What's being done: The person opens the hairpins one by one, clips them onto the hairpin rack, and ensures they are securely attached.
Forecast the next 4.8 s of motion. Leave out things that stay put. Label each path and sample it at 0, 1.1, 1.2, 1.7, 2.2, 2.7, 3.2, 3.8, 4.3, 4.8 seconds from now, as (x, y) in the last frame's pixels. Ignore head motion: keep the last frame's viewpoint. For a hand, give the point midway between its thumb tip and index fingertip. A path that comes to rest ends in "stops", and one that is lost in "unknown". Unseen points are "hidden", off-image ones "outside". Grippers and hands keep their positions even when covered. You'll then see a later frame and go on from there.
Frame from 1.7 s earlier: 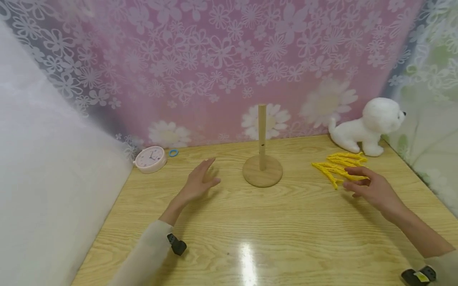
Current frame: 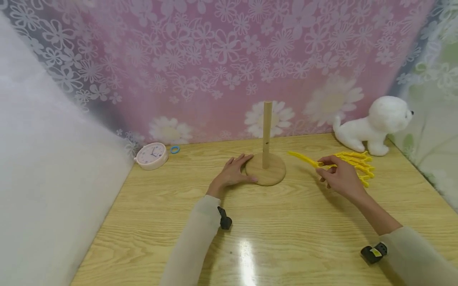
yellow hair clip: (309, 161) (286, 161) (284, 161) (273, 163) (271, 165) stops
right hand: (321, 166) (302, 163) (300, 164) (289, 164) (285, 165) (284, 165) (283, 164) (305, 163) (339, 166) (361, 173)

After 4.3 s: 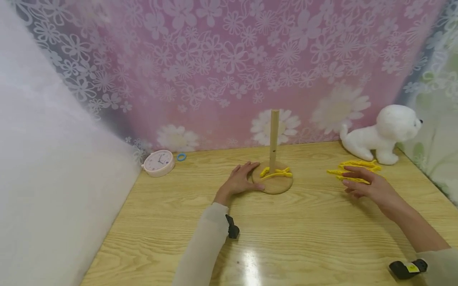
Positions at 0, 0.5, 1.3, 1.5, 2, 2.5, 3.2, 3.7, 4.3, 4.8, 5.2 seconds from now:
yellow hair clip: (359, 183) (359, 183) (354, 183) (351, 183) (345, 183) (345, 184) (340, 183) (328, 169) (299, 164) (283, 166) (277, 167)
right hand: (347, 174) (370, 181) (369, 186) (365, 187) (358, 188) (361, 190) (358, 182) (342, 172) (317, 166) (299, 167) (292, 166)

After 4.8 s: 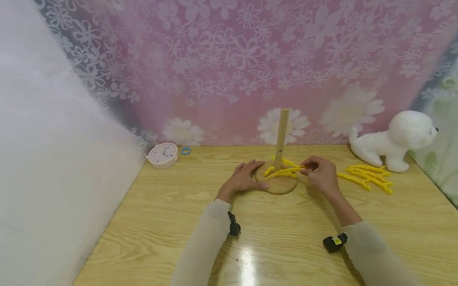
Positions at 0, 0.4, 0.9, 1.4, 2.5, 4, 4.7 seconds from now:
yellow hair clip: (355, 180) (355, 180) (355, 180) (355, 180) (355, 180) (355, 180) (345, 178)
right hand: (306, 168) (299, 167) (297, 168) (299, 169) (298, 168) (366, 179) (354, 181)

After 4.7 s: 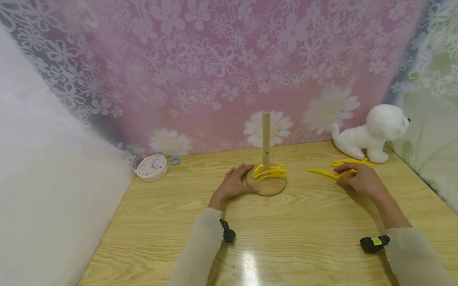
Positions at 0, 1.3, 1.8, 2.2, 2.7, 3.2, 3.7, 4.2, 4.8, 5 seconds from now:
yellow hair clip: (329, 174) (321, 154) (299, 154) (287, 157) (275, 161) (270, 164) stops
right hand: (338, 176) (334, 153) (312, 154) (301, 157) (289, 158) (283, 160) stops

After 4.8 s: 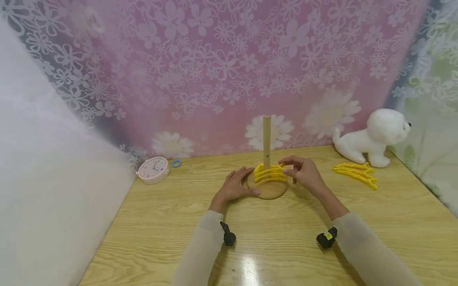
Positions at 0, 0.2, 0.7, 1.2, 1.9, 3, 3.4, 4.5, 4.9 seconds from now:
yellow hair clip: (358, 177) (358, 177) (358, 177) (358, 177) (358, 177) (349, 184) (345, 182) (334, 177) (330, 170)
right hand: (285, 166) (284, 166) (296, 164) (337, 170) (371, 177) (365, 184) (359, 183) (350, 175) (346, 169)

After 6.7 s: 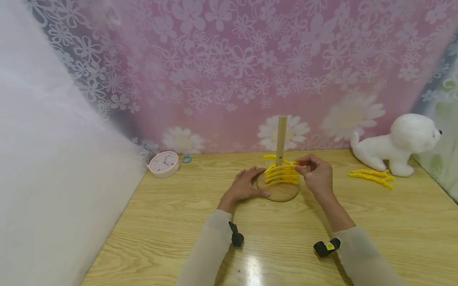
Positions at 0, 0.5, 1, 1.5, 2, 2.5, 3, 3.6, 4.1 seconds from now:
right hand: (299, 164) (298, 164) (300, 164) (301, 163) (300, 167) (302, 167) (321, 170) (376, 180) (386, 183)

